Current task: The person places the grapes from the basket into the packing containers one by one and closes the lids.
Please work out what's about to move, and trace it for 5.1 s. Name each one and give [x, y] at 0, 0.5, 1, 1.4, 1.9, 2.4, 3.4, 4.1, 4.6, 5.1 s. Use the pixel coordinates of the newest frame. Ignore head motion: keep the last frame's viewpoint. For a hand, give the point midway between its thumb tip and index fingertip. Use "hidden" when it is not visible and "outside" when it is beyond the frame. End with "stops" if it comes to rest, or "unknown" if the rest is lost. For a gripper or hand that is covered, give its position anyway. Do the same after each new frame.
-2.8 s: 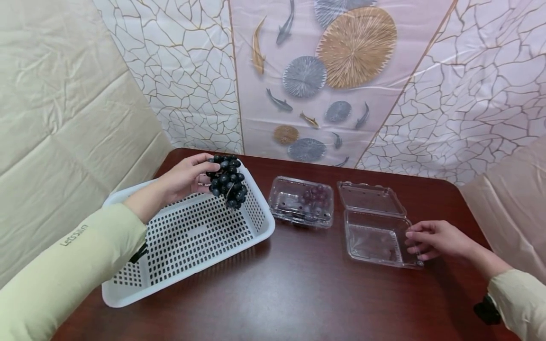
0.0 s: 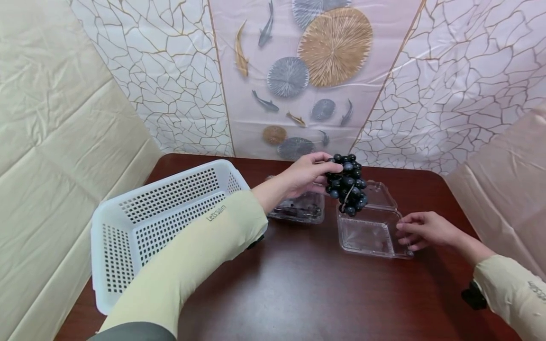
bunch of black grapes: [346, 184] [359, 199] [362, 208] [363, 212] [365, 225] [366, 231] [371, 239] stops
left hand: [343, 167] [361, 184] [368, 194] [372, 200] [378, 215] [382, 223] [392, 234] [379, 213] [359, 178] [366, 183]

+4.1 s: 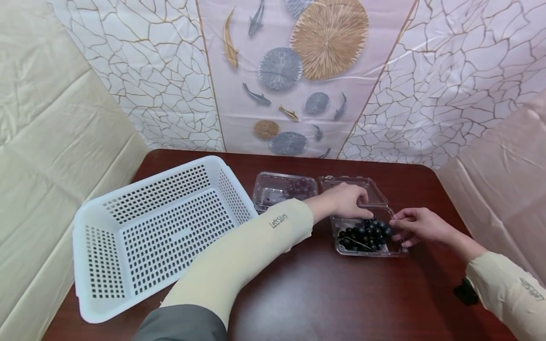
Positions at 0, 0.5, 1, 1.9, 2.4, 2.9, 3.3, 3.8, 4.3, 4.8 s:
left hand: [374, 209] [354, 174] [360, 179] [348, 165] [358, 164] [369, 183] [372, 210] [365, 237] [363, 244] unknown
right hand: [395, 223] [397, 223] [398, 225] [398, 223] [397, 221] [400, 218] [409, 217] [412, 222] [411, 238] [408, 246]

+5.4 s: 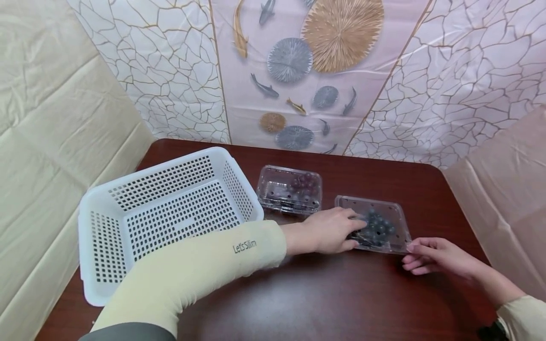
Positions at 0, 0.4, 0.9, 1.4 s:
left hand: [365, 233] [345, 229] [345, 239] [346, 242]

